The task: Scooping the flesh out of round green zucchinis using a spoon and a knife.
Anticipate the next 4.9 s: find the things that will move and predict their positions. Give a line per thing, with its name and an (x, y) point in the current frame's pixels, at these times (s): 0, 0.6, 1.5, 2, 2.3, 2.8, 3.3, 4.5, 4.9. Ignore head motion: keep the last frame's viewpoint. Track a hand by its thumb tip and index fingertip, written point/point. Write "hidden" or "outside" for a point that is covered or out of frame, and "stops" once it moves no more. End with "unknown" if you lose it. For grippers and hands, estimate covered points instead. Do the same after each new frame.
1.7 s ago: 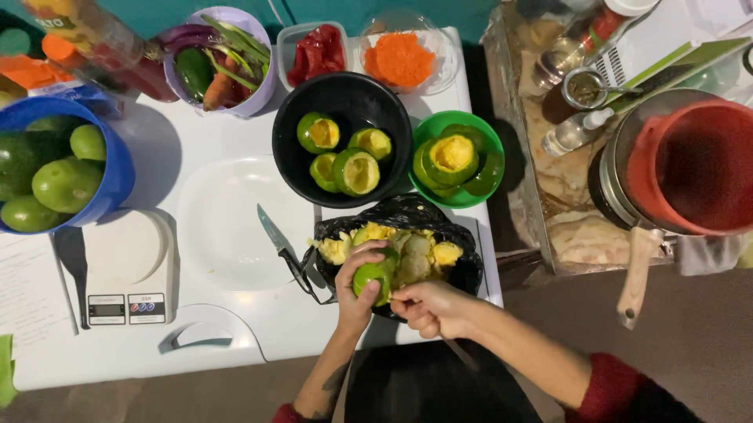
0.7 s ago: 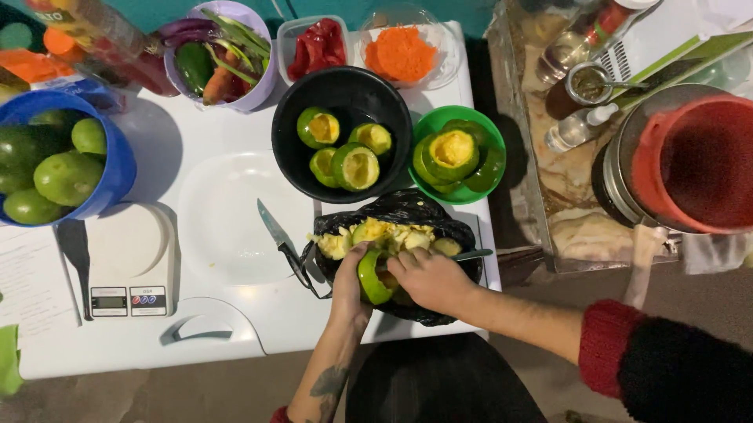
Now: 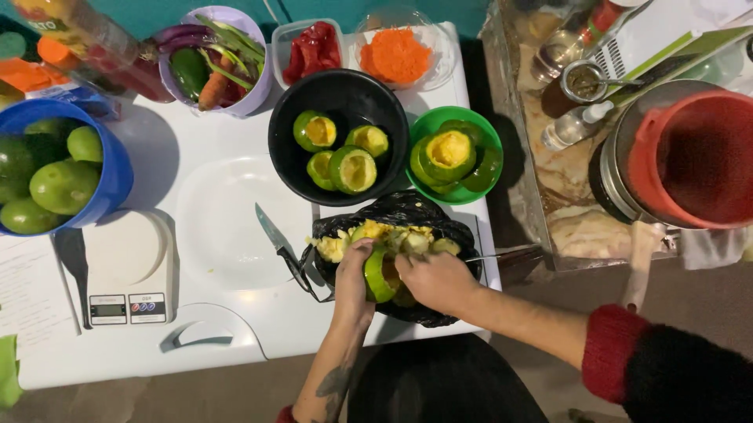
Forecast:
round green zucchini: (381, 275) (376, 273) (377, 278) (366, 276) (365, 275) (378, 262) (376, 260) (372, 259) (377, 265)
metal spoon: (453, 262) (412, 287) (431, 341) (422, 333) (437, 282) (436, 268) (411, 277) (455, 263) (453, 287)
left hand: (366, 249)/(373, 240) (379, 264)/(383, 249) (382, 284)/(386, 258) (376, 275)/(371, 254) (341, 249)/(354, 240) (366, 238)/(370, 229) (371, 243)/(373, 232) (368, 250)/(372, 232) (375, 270)/(379, 243)
right hand: (411, 273)/(410, 267) (408, 294)/(417, 305) (395, 296)/(412, 306) (394, 284)/(410, 294) (407, 281)/(406, 283) (402, 276)/(409, 272) (393, 279)/(406, 293) (409, 271)/(404, 253) (400, 275)/(407, 278)

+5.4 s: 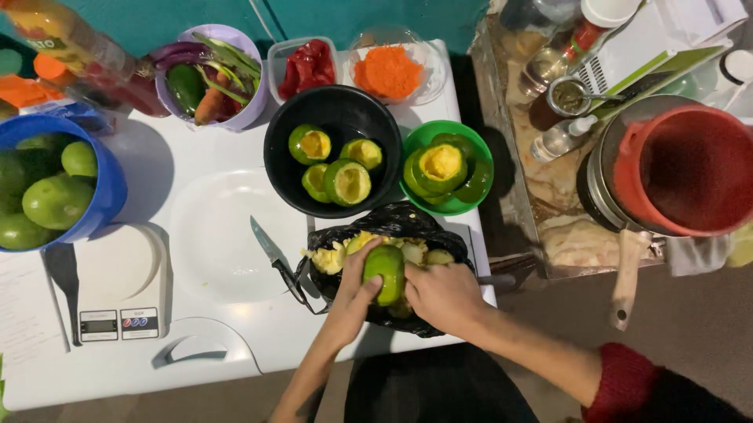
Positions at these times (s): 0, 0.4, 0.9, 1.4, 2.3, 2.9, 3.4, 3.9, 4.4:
metal spoon: (461, 281) (443, 259) (451, 291) (415, 302) (461, 284) (450, 256) (454, 282) (449, 270) (449, 295)
left hand: (379, 279)/(378, 243) (360, 258)/(361, 239) (361, 275)/(364, 254) (380, 291)/(376, 264) (367, 257)/(372, 250) (353, 251)/(376, 242) (366, 266)/(364, 244) (360, 267)/(361, 243) (371, 270)/(363, 245)
right hand: (409, 284)/(411, 279) (406, 275)/(404, 269) (396, 283)/(404, 286) (401, 302)/(406, 315) (406, 287)/(414, 289) (406, 282)/(402, 269) (401, 273)/(408, 278) (393, 276)/(398, 274) (396, 293)/(404, 293)

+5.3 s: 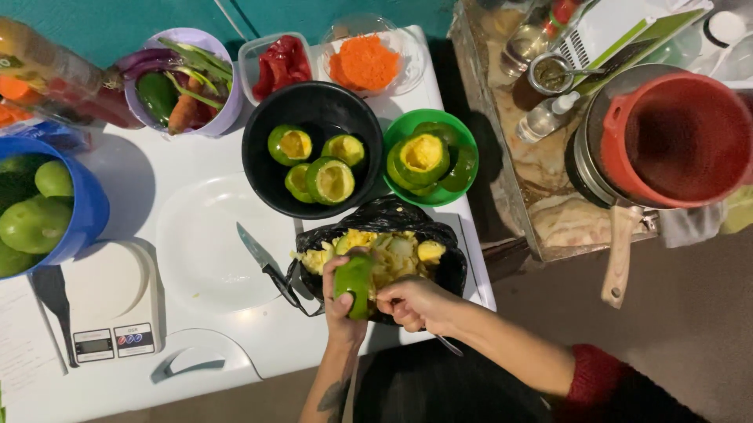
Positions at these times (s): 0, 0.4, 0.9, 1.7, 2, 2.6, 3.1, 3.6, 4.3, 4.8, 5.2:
round green zucchini: (354, 284) (360, 283) (349, 287) (352, 285) (355, 279) (315, 278) (339, 282) (345, 286) (366, 276) stops
metal spoon: (421, 322) (403, 307) (408, 335) (422, 271) (407, 290) (449, 271) (412, 256) (408, 242) (440, 276) (448, 270) (447, 287)
left hand: (355, 301)/(352, 261) (361, 299)/(355, 260) (350, 296)/(338, 264) (338, 269)/(339, 252) (347, 270)/(348, 246) (284, 270)/(307, 242) (312, 263)/(338, 244) (323, 261)/(349, 247) (352, 257)/(356, 241) (351, 267)/(355, 242) (358, 277)/(362, 246)
right hand: (383, 300)/(393, 310) (379, 301)/(391, 312) (377, 288)/(387, 299) (390, 292)/(386, 283) (381, 297)/(385, 301) (412, 284)/(409, 266) (371, 276)/(370, 267) (380, 280)/(381, 272) (404, 281)/(405, 274) (389, 281)/(405, 289) (388, 301)/(403, 309)

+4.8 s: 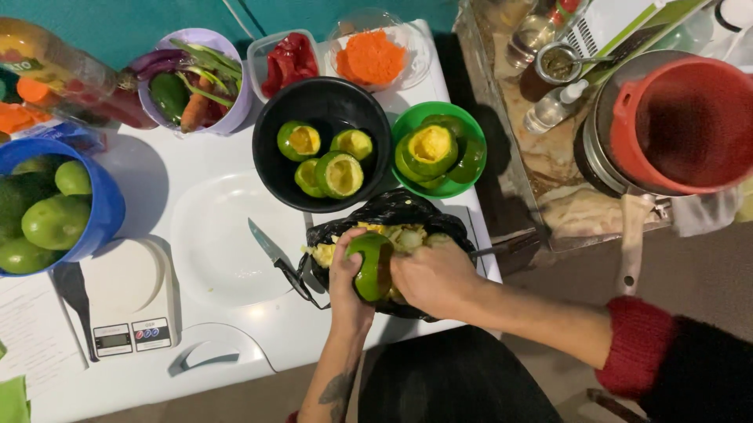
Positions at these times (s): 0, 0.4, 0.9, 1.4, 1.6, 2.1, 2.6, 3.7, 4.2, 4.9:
round green zucchini: (372, 266) (373, 271) (362, 268) (328, 279) (325, 276) (354, 277) (359, 279) (349, 270) (357, 269) (369, 262)
metal spoon: (453, 257) (453, 275) (428, 310) (443, 253) (450, 240) (415, 227) (443, 266) (424, 256) (426, 242) (442, 234)
left hand: (357, 256)/(361, 231) (364, 265)/(368, 236) (349, 269)/(354, 237) (293, 268)/(321, 243) (292, 263)/(323, 242) (332, 266)/(351, 250) (367, 289)/(355, 246) (330, 270)/(348, 235) (330, 249)/(362, 235) (348, 241)/(369, 226)
right hand: (395, 269)/(411, 277) (394, 289)/(409, 297) (392, 289)/(412, 304) (402, 254)/(417, 254) (402, 247)/(425, 242) (380, 255)/(386, 249) (393, 292)/(412, 296) (376, 276)/(381, 267) (399, 277)/(405, 267) (413, 262)/(417, 253)

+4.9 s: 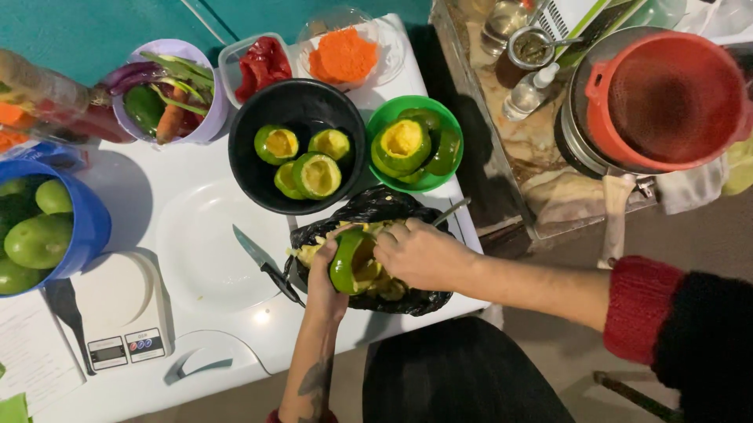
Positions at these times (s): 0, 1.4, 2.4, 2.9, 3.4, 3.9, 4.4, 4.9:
round green zucchini: (354, 262) (312, 276) (341, 256) (315, 251) (313, 265) (317, 269) (335, 264) (350, 264)
metal spoon: (424, 229) (436, 250) (391, 285) (440, 256) (452, 243) (431, 251) (431, 257) (435, 257)
left hand: (331, 243)/(352, 226) (279, 286)/(298, 238) (339, 268)/(342, 228) (289, 250)/(301, 219) (277, 266)/(294, 232) (295, 278)/(304, 236) (330, 262)/(332, 229) (356, 261)/(353, 230)
right hand: (396, 260)/(400, 250) (415, 267)/(416, 256) (362, 281)/(384, 300) (401, 256)/(401, 246) (390, 256)/(418, 240) (397, 272)/(381, 257) (388, 273)/(385, 266) (392, 273)/(385, 256)

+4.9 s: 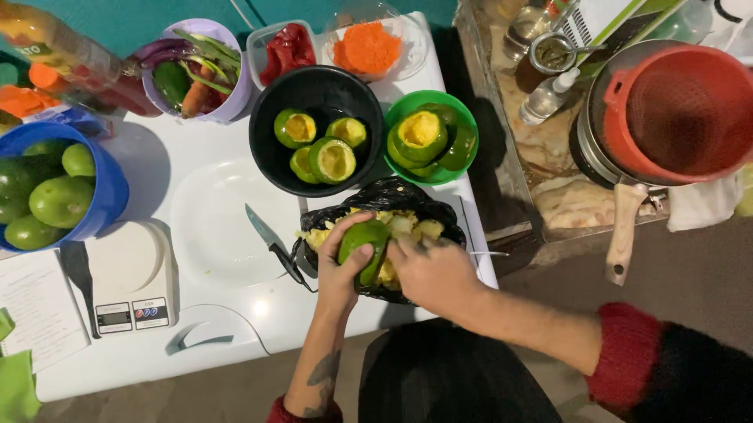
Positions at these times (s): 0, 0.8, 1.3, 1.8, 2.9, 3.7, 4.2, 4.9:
round green zucchini: (364, 251) (347, 247) (357, 250) (366, 253) (341, 246) (345, 245) (356, 247) (360, 242)
metal spoon: (449, 251) (409, 276) (429, 237) (435, 241) (419, 264) (410, 247) (438, 229) (429, 231)
left hand: (370, 249)/(369, 218) (326, 242)/(334, 213) (331, 222)/(348, 216) (344, 227)/(360, 217) (315, 240)/(329, 209) (322, 231)/(333, 212) (340, 228)/(350, 214) (345, 221)/(356, 207)
right hand: (405, 264)/(400, 246) (383, 269)/(392, 287) (401, 260)/(403, 249) (401, 254)/(405, 243) (402, 261)/(409, 279) (387, 273)/(371, 260) (404, 256)/(396, 243) (391, 247)/(395, 239)

